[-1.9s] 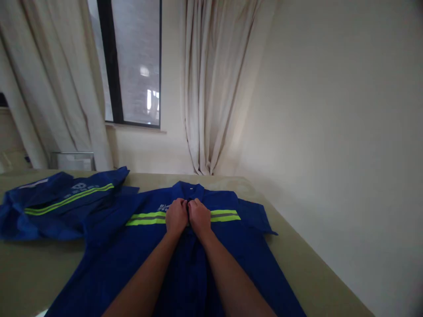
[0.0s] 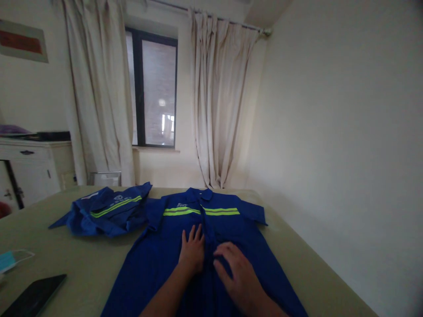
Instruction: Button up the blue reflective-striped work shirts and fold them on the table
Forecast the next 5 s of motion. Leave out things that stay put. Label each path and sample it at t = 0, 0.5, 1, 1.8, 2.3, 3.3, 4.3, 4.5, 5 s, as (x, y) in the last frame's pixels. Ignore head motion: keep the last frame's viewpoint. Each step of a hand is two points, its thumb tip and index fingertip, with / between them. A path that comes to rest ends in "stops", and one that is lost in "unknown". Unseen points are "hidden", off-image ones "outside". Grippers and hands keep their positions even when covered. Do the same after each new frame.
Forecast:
blue work shirt with reflective stripes: (204, 242) (207, 237) (205, 234) (202, 241) (206, 246) (205, 255) (206, 288) (197, 289) (161, 235)
left hand: (201, 256)/(205, 233) (201, 237)/(204, 232) (194, 279)/(195, 253) (187, 312)/(189, 275) (195, 270)/(204, 254) (206, 275)/(210, 280) (197, 271)/(199, 278) outside/(194, 284) (138, 197)/(152, 186)
right hand: (214, 257)/(211, 252) (216, 267)/(218, 246) (220, 245)/(222, 238) (215, 267)/(217, 249) (215, 288)/(217, 264) (244, 265)/(241, 262) (249, 268)/(244, 273) (242, 270)/(240, 273) (252, 264)/(250, 271)

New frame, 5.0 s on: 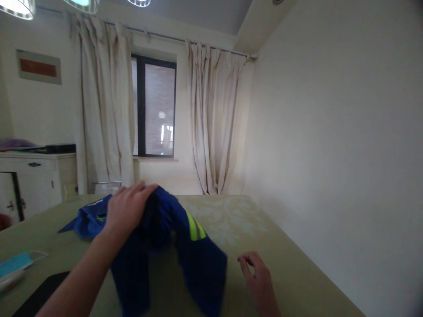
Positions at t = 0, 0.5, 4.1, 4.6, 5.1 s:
blue work shirt with reflective stripes: (162, 231) (120, 238) (128, 250) (164, 290) (202, 253)
left hand: (144, 198)/(155, 189) (164, 262)/(170, 245) (167, 295)/(173, 300) (160, 271)/(159, 244) (173, 209)/(172, 217)
right hand: (240, 255)/(238, 262) (217, 274)/(216, 279) unknown

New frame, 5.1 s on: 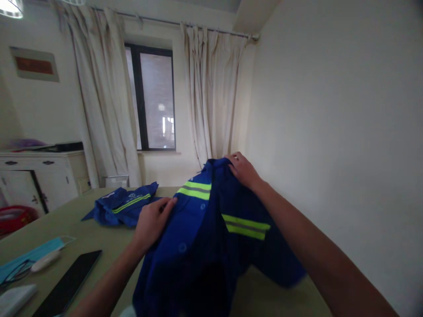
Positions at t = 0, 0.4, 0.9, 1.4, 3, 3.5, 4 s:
blue work shirt with reflective stripes: (205, 238) (212, 244) (200, 238) (190, 244) (204, 273) (209, 238) (211, 264)
left hand: (177, 201)/(176, 208) (181, 247)/(175, 239) (160, 199)/(156, 194) (154, 255)/(169, 230) unknown
right hand: (231, 166)/(224, 161) (246, 237)/(246, 229) (251, 260)/(252, 249) (230, 230)/(243, 214) (273, 303)/(260, 276) unknown

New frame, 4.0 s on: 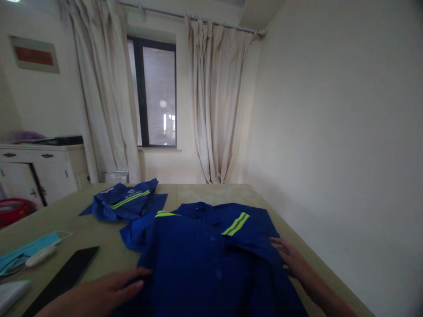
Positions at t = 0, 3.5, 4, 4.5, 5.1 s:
blue work shirt with reflective stripes: (211, 262) hidden (213, 243) (209, 229) (207, 229)

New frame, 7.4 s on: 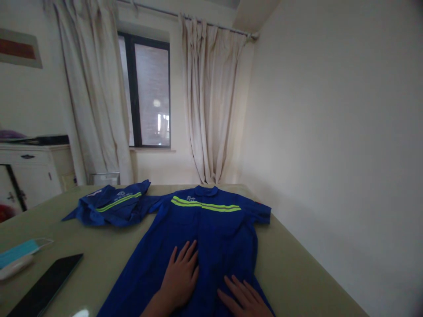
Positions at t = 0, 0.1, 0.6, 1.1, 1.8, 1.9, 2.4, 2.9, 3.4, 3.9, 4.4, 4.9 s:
blue work shirt with reflective stripes: (200, 245) (200, 242) (198, 229) stops
left hand: (198, 266)/(203, 251) (198, 257)/(202, 244) (198, 244)/(200, 233) (196, 248)/(201, 237) (210, 280)/(213, 257) (209, 276)/(213, 258) (193, 238)/(193, 238) (211, 266)/(213, 253) (219, 290)/(219, 287) (199, 270)/(200, 270) (196, 251)/(193, 254) (198, 258)/(201, 259)
right hand: outside/(215, 295) (226, 314)/(218, 276) (222, 243)/(221, 235) (191, 255)/(199, 243) (210, 234)/(213, 234) (209, 234)/(212, 234) (200, 272)/(194, 233) (228, 231)/(226, 231) (222, 233)/(220, 227) (207, 242)/(204, 240) (203, 253)/(200, 251) (204, 251)/(199, 254)

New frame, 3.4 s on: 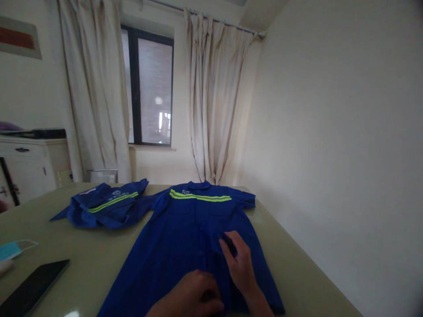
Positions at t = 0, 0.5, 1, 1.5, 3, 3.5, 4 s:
left hand: (219, 307)/(219, 303) (197, 283)/(199, 282) (194, 260)/(191, 262) (196, 268)/(199, 269) (196, 266)/(196, 267) (197, 266)/(194, 267) (198, 267)/(193, 261)
right hand: (224, 241)/(222, 234) (207, 250)/(203, 248) (202, 263)/(199, 260) (203, 260)/(198, 264) (204, 265)/(195, 263) (205, 266)/(194, 264) (198, 267)/(197, 261)

